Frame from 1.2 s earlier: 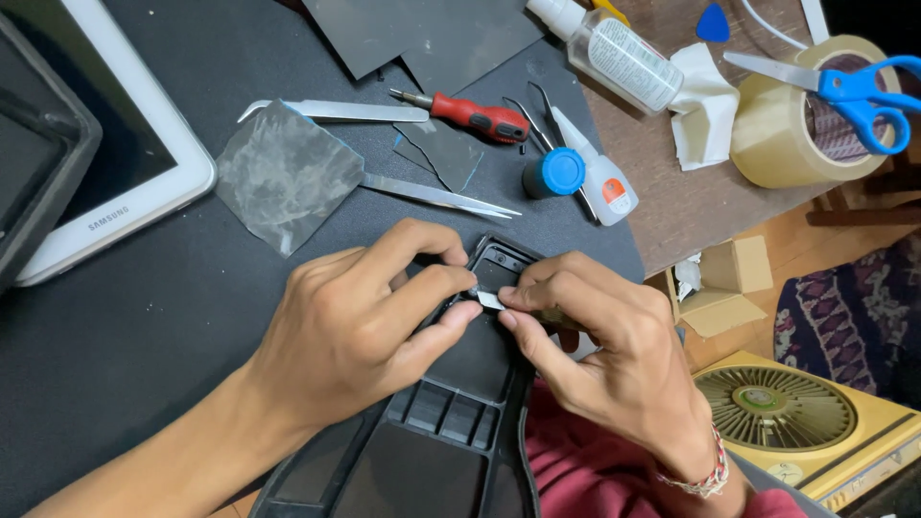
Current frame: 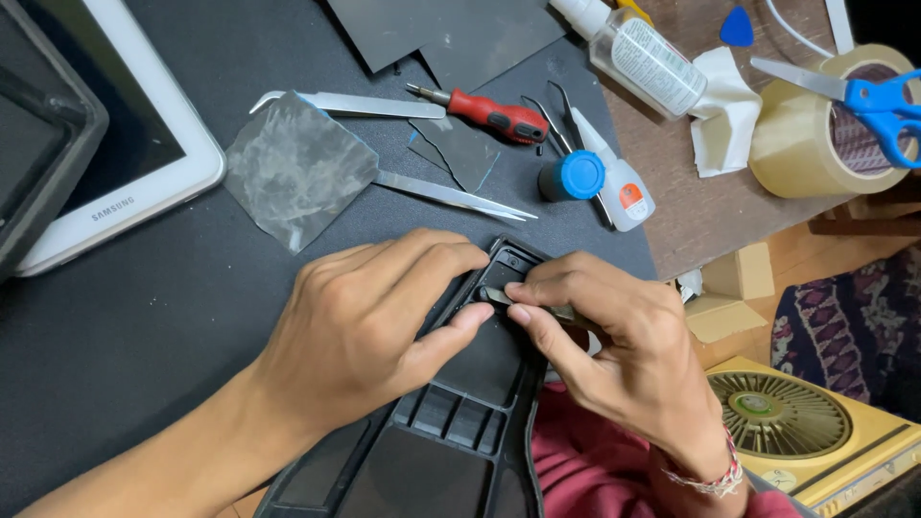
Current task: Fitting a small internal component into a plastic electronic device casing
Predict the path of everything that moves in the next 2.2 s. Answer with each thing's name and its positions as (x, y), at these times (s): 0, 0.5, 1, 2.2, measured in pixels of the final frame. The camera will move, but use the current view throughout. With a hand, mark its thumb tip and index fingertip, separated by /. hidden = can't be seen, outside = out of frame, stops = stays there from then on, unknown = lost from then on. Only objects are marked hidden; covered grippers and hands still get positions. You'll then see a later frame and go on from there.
left hand: (486, 298)/(473, 267) (482, 283)/(456, 298) (481, 278)/(470, 291) (488, 284)/(469, 305)

